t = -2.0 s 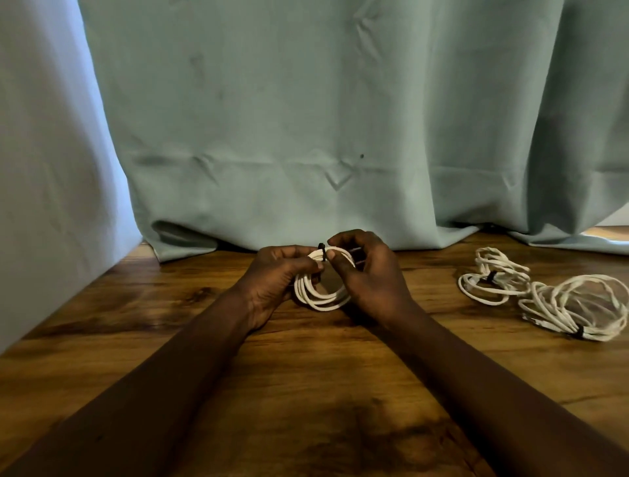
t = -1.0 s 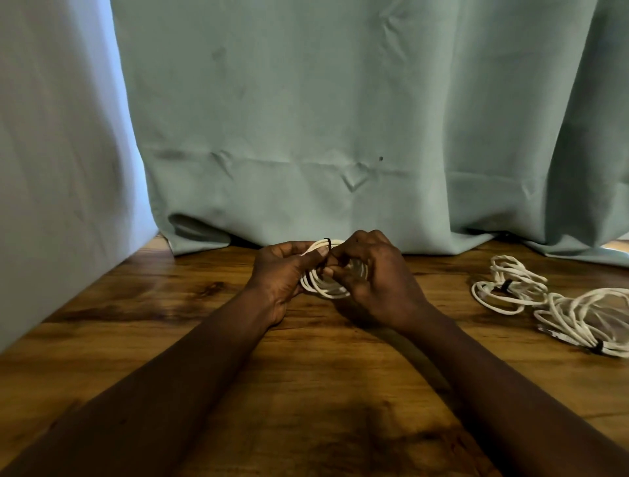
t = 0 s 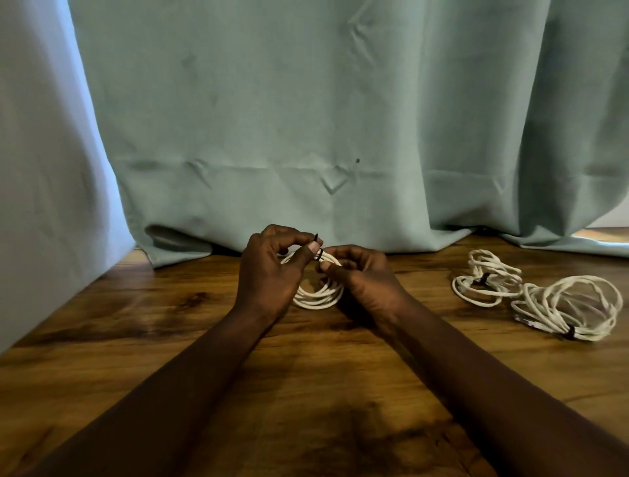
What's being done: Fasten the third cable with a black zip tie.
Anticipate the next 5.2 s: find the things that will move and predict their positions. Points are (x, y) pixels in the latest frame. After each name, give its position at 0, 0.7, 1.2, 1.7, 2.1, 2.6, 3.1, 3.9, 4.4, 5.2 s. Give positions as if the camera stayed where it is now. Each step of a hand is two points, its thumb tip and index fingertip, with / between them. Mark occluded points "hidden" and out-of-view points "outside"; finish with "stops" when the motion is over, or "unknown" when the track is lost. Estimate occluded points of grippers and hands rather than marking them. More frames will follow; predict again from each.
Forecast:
coiled white cable: (314, 279) (331, 272) (334, 261) (331, 263) (332, 267) (331, 275) (325, 274) (320, 277) (329, 287) (440, 273)
black zip tie: (318, 251) (326, 243) (326, 244) (320, 248) (319, 253) (318, 263) (318, 256) (334, 262) (334, 260) (423, 254)
left hand: (315, 244)/(319, 237) (324, 245)/(317, 227) (317, 246)/(322, 243) (313, 248)/(315, 243) (314, 258)/(318, 249) (313, 267)/(311, 252) (312, 255)/(316, 257) (330, 263)/(331, 254) (320, 255)/(326, 261) (370, 281)/(366, 256)
right hand: (321, 267)/(320, 259) (326, 256)/(326, 241) (330, 255)/(331, 234) (326, 255)/(321, 232) (326, 258)/(318, 239) (326, 270)/(318, 253) (324, 267)/(322, 249) (339, 253)/(334, 261) (349, 241)/(343, 245) (444, 271)/(446, 250)

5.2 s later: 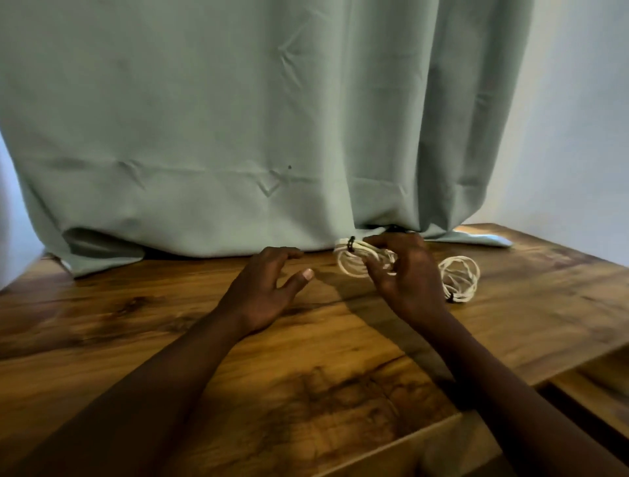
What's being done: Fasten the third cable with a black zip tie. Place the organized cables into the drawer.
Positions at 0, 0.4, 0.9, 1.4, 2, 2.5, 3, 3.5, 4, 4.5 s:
coiled white cable: (364, 259) (409, 298) (420, 301) (425, 301) outside outside outside outside stops
black zip tie: (351, 244) (394, 300) (397, 311) hidden hidden hidden hidden hidden hidden hidden
large loose white cable bundle: (458, 278) (458, 278) (458, 278) (446, 282) outside outside outside hidden hidden hidden
left hand: (310, 270)/(305, 250) (334, 316)/(329, 293) (408, 296)/(399, 258) (437, 327)/(438, 293) (627, 375)/(625, 336) outside outside outside (518, 284)/(491, 247) (418, 280)/(416, 252)
right hand: (366, 258)/(367, 241) (404, 320)/(405, 296) (489, 304)/(506, 286) (435, 301)/(431, 258) outside outside outside outside (513, 304)/(507, 282) (457, 309)/(456, 300)

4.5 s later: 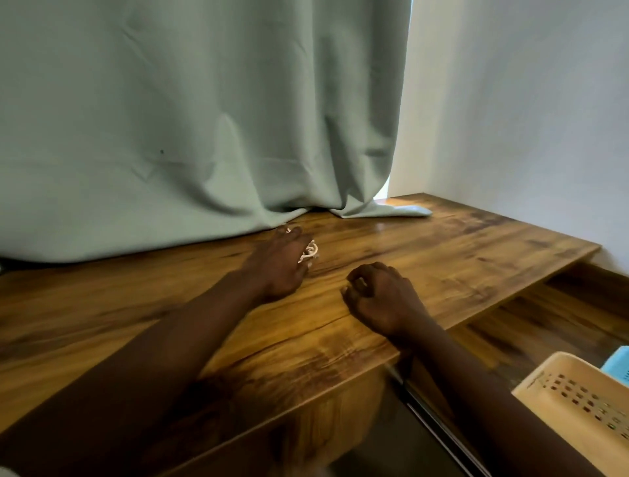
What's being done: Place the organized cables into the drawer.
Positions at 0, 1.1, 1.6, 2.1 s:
small tangled white cable bundle: (304, 247) outside outside outside
wooden drawer: (541, 359) (541, 359) (527, 369) (500, 348)
left hand: (311, 262)/(312, 233) outside unknown
right hand: (343, 288)/(348, 278) outside outside outside

